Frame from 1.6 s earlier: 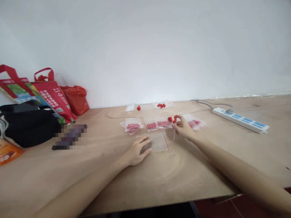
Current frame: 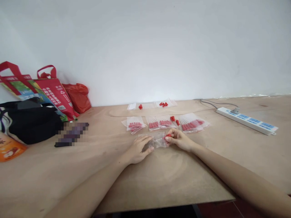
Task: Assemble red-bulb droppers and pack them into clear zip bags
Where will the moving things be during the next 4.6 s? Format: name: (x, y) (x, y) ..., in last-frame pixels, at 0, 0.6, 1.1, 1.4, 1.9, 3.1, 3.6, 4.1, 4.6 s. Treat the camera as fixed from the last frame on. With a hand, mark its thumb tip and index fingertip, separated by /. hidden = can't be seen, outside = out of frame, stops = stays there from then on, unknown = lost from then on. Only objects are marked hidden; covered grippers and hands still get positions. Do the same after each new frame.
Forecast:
red-bulb dropper: (165, 139) (161, 144) (161, 147) (161, 147) (161, 147) (161, 147) (161, 147) hidden hidden
red-bulb dropper: (179, 125) (179, 125) (179, 125) (178, 124) (180, 127) (160, 143) (160, 143) hidden hidden
red-bulb dropper: hidden hidden hidden hidden (177, 122) (175, 121) (181, 126) (166, 136) (163, 144)
left hand: (152, 148)/(154, 138) (149, 152)/(154, 144) (149, 150)/(149, 149) (149, 150)/(148, 149) (149, 151)/(147, 150) (149, 151)/(149, 148) (150, 151)/(152, 145) (150, 152)/(152, 141) (150, 152)/(152, 142)
right hand: (167, 139)/(170, 137) (168, 140)/(167, 142) (179, 128)/(180, 125) (180, 128)/(181, 124) (176, 128)/(181, 121) (174, 122)/(175, 120) (178, 127)/(184, 118) (167, 135)/(171, 134) (167, 137)/(170, 137)

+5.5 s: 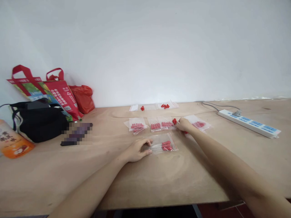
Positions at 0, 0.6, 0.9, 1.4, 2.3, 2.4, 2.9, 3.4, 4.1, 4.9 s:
clear zip bag: (162, 144) (162, 143) (162, 144) (162, 143) (162, 143) (162, 143) (162, 143) (162, 142) (160, 142) (153, 147)
red-bulb dropper: (177, 124) (186, 121) (182, 128) (167, 138) (160, 140) (160, 140) (160, 140) hidden hidden hidden
red-bulb dropper: (176, 125) (176, 125) (176, 125) (176, 125) (183, 123) (184, 126) (175, 132) (167, 139) hidden hidden
left hand: (151, 152)/(151, 148) (151, 151)/(150, 148) (152, 151)/(150, 148) (151, 151)/(153, 142) (151, 151)/(156, 144) (151, 151)/(156, 144) (151, 151)/(157, 143) (151, 151)/(157, 142) (151, 153)/(156, 142) (159, 165)/(163, 155)
right hand: (176, 126)/(178, 126) (184, 126)/(185, 117) (177, 131)/(185, 120) (168, 136)/(172, 133) (180, 122)/(187, 113) (182, 124)/(189, 115) (176, 131)/(175, 127) (167, 138)/(169, 140) (168, 138)/(165, 140) (168, 153)/(167, 151)

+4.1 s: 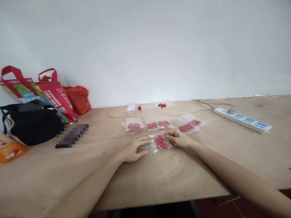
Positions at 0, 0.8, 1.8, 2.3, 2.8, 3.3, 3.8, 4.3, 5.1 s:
clear zip bag: (157, 142) (150, 147) (152, 140) (154, 132) (152, 132) stops
left hand: (147, 152)/(152, 141) (155, 164)/(159, 154) (146, 148)/(148, 152) (149, 138)/(152, 140) (146, 140)/(147, 143) (146, 140)/(147, 142) (151, 140)/(153, 139) (153, 141)/(155, 140) (146, 137)/(148, 136)
right hand: (164, 137)/(161, 139) (164, 152)/(163, 150) (161, 151)/(153, 141) (162, 139)/(156, 134) (162, 139)/(162, 140) (163, 138)/(166, 141) (159, 138)/(160, 140) (156, 141)/(155, 141) (162, 138)/(160, 139)

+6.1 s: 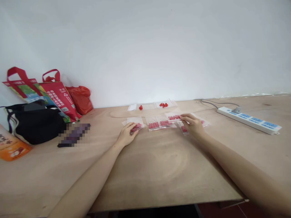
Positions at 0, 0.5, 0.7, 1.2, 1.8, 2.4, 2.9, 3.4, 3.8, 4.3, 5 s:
clear zip bag: (174, 117) (178, 121) (180, 120) (180, 120) (180, 120) (180, 120) (180, 120) (180, 120) (180, 120) hidden hidden
zip bag of red droppers: (135, 124) (136, 125) (145, 130) (152, 134) (154, 132) (152, 130) (150, 132) (152, 131) (153, 132) (174, 117) (178, 119)
zip bag of red droppers: (133, 129) (133, 129) (133, 129) (133, 129) (133, 129) (133, 129) (133, 129) (133, 129) (133, 129) (136, 126) (150, 145)
left hand: (137, 130)/(137, 124) (136, 127)/(139, 127) (142, 134)/(146, 133) (153, 145)/(156, 139) (150, 140)/(154, 138) (153, 140)/(156, 139) (154, 141)/(156, 141) (146, 136)/(148, 136) (148, 138)/(146, 140) (140, 132)/(138, 124) (147, 157)/(153, 145)
right hand: (183, 120)/(179, 120) (180, 125)/(176, 122) (167, 137)/(164, 134) (165, 141)/(163, 143) (167, 138)/(163, 139) (162, 137)/(160, 139) (159, 140)/(158, 142) (165, 136)/(162, 139) (163, 138)/(160, 135) (180, 120)/(175, 117) (163, 159)/(157, 144)

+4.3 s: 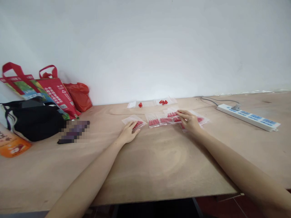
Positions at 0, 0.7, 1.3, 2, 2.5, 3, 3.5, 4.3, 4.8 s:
zip bag of red droppers: (135, 123) (148, 141) (153, 131) (152, 131) (150, 131) (152, 131) (150, 134) (127, 126) (122, 132)
zip bag of red droppers: (165, 119) (165, 119) (165, 119) (165, 119) (165, 119) (165, 119) (165, 119) (163, 120) (153, 133)
left hand: (139, 129)/(137, 121) (147, 153)/(152, 142) (152, 141)/(154, 137) (154, 139)/(155, 139) (153, 140)/(152, 141) (145, 135)/(142, 137) (147, 145)/(138, 142) (133, 132)/(133, 124) (150, 141)/(153, 141)
right hand: (180, 117)/(174, 114) (162, 155)/(156, 141) (162, 136)/(161, 138) (159, 137)/(161, 139) (158, 137)/(158, 140) (162, 133)/(161, 136) (159, 135)/(160, 137) (168, 123)/(166, 125) (158, 140)/(158, 141)

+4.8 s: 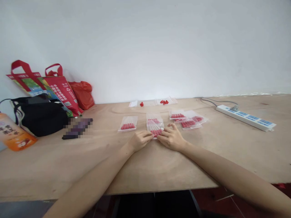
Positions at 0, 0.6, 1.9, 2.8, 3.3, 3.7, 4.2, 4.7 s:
zip bag of red droppers: (155, 129) (153, 128) (153, 126) (149, 130) (129, 122) stops
zip bag of red droppers: (154, 118) (154, 118) (154, 118) (154, 118) (154, 118) (156, 124) (155, 127) (154, 126)
left hand: (152, 138)/(155, 138) (151, 137)/(152, 136) (148, 131)/(148, 131) (150, 128)/(149, 127) (127, 122)/(125, 118) (150, 135)/(152, 128) (150, 134)/(155, 130) (147, 132)/(150, 130)
right hand: (159, 137)/(159, 138) (163, 133)/(165, 136) (163, 130)/(162, 132) (160, 135)/(158, 136) (163, 124)/(161, 123) (165, 126)/(162, 127) (163, 129)/(162, 130) (165, 131)/(161, 131)

